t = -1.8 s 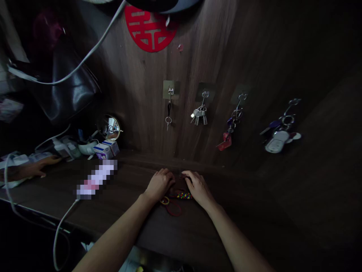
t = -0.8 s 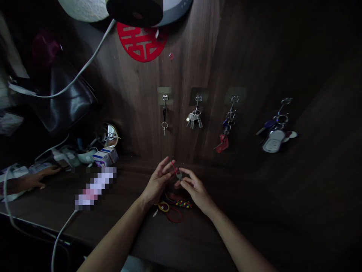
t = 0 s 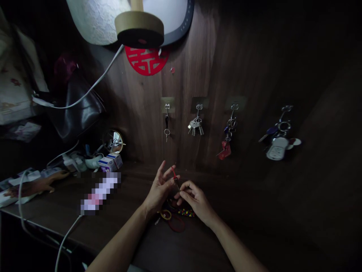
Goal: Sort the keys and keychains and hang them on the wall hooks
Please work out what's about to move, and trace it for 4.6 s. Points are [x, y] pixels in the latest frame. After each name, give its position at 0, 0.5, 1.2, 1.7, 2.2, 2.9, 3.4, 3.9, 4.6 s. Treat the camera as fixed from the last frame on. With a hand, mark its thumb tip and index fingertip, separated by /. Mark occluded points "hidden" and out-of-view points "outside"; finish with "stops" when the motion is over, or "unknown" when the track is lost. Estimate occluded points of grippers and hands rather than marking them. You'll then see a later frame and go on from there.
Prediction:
key with short red loop: [177, 181] [168, 165] [168, 121] [167, 123] stops
multicolored braided keychain with keys: [184, 212] [184, 212] [184, 212] [184, 212] [184, 212] [186, 209] [191, 187] [196, 187] [204, 196]
left hand: [174, 180]/[165, 161] [167, 158]/[164, 149] [167, 116]/[167, 111] [168, 122]/[166, 116] [165, 143]/[162, 138] [181, 212]/[184, 204] [185, 190]/[185, 189] [198, 194]/[195, 188] [190, 185]/[196, 189]
right hand: [181, 191]/[182, 192] [184, 191]/[183, 193] [186, 194]/[183, 196] [187, 195]/[183, 197] [187, 195]/[183, 197] [190, 194]/[185, 195] [200, 182]/[197, 182] [204, 179]/[197, 175] [208, 176]/[201, 172]

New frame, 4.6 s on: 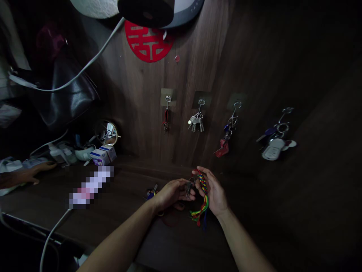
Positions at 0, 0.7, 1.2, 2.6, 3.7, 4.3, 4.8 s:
multicolored braided keychain with keys: [200, 193] [196, 193] [193, 191] [175, 125] [170, 127] stops
left hand: [186, 182]/[192, 185] [186, 183]/[185, 175] [181, 175]/[179, 170] [172, 98]/[175, 98] [162, 136]/[161, 135] [161, 162]/[160, 160] [165, 200]/[170, 190]
right hand: [206, 173]/[198, 169] [195, 175]/[193, 173] [192, 178]/[192, 176] [194, 178]/[191, 182] [192, 180]/[189, 185] [190, 182]/[188, 186] [190, 183]/[187, 186]

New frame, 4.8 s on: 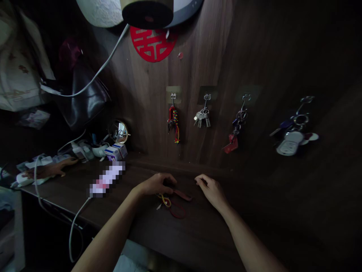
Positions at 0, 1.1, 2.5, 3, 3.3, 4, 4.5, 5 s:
brown leather strap keychain: [180, 194] [179, 167] [181, 168] [180, 168] [183, 167] [183, 165] [173, 138] [173, 118]
left hand: [173, 193]/[177, 185] [182, 164]/[179, 166] [179, 163]/[182, 165] [183, 170]/[187, 163] [177, 164]/[179, 160] [173, 156]/[173, 148] [171, 131]/[169, 124] [173, 107]/[172, 100]
right hand: [197, 178]/[194, 182] [197, 178]/[195, 181] [188, 177]/[191, 175] [192, 175]/[191, 172] [195, 173]/[195, 169] [196, 174]/[195, 171] [195, 175]/[195, 172] [195, 176]/[194, 175]

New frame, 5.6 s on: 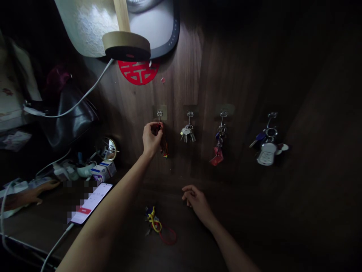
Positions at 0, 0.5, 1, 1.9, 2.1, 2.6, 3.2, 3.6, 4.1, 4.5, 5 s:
blue key set with yellow loop: [153, 218] [153, 218] [153, 218] [150, 223] [153, 219] [161, 202] [167, 187] [173, 188] [173, 193] [171, 189] [171, 188]
left hand: [160, 131]/[158, 125] [158, 142]/[156, 138] [154, 166]/[155, 163] [150, 220]/[157, 216] [153, 217]/[160, 213] [163, 197]/[166, 197] [169, 179]/[170, 183] [172, 181]/[174, 184] [176, 187]/[176, 190] [172, 181]/[173, 183] [172, 182]/[173, 182]
right hand: [185, 193]/[183, 191] [185, 192]/[183, 192] [184, 193]/[183, 193] [183, 194]/[182, 194] [183, 195]/[182, 194] [183, 194]/[181, 194] [184, 194]/[182, 194] [184, 194]/[183, 192] [183, 196]/[183, 195] [177, 201]/[182, 199] [182, 198]/[181, 195]

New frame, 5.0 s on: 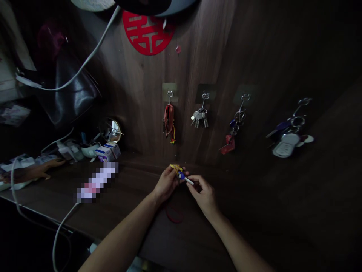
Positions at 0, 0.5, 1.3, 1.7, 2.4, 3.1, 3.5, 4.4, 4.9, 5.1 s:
blue key set with yellow loop: [180, 173] [180, 175] [185, 169] [185, 172] [182, 171] [181, 170] [181, 173] [170, 153] [168, 117] [167, 117]
left hand: [179, 167]/[180, 167] [180, 170]/[180, 166] [186, 174]/[185, 166] [186, 174]/[186, 168] [182, 171]/[183, 168] [174, 165]/[181, 165] [177, 164]/[181, 164] [175, 147]/[173, 143] [170, 106]/[170, 105] unknown
right hand: [189, 183]/[187, 181] [187, 183]/[185, 185] [193, 177]/[194, 178] [195, 176]/[198, 173] [193, 177]/[195, 181] [190, 178]/[192, 182] stops

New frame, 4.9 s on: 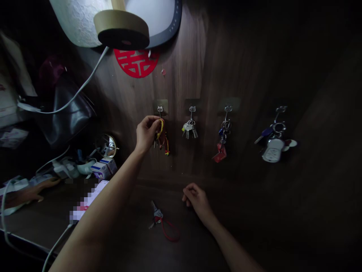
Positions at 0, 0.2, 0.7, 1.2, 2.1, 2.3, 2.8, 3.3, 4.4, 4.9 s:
keys with red cord loop: [162, 221] [162, 221] [162, 221] [162, 221] [157, 226] [158, 224] [164, 216] [164, 198] [176, 194] [180, 188]
right hand: [184, 188]/[186, 193] [184, 187]/[186, 194] [184, 188]/[186, 194] [182, 190]/[185, 196] [181, 192]/[184, 197] [181, 192]/[185, 197] [182, 191]/[184, 196] [182, 191]/[184, 195] [183, 190]/[182, 191] [188, 185]/[190, 185]

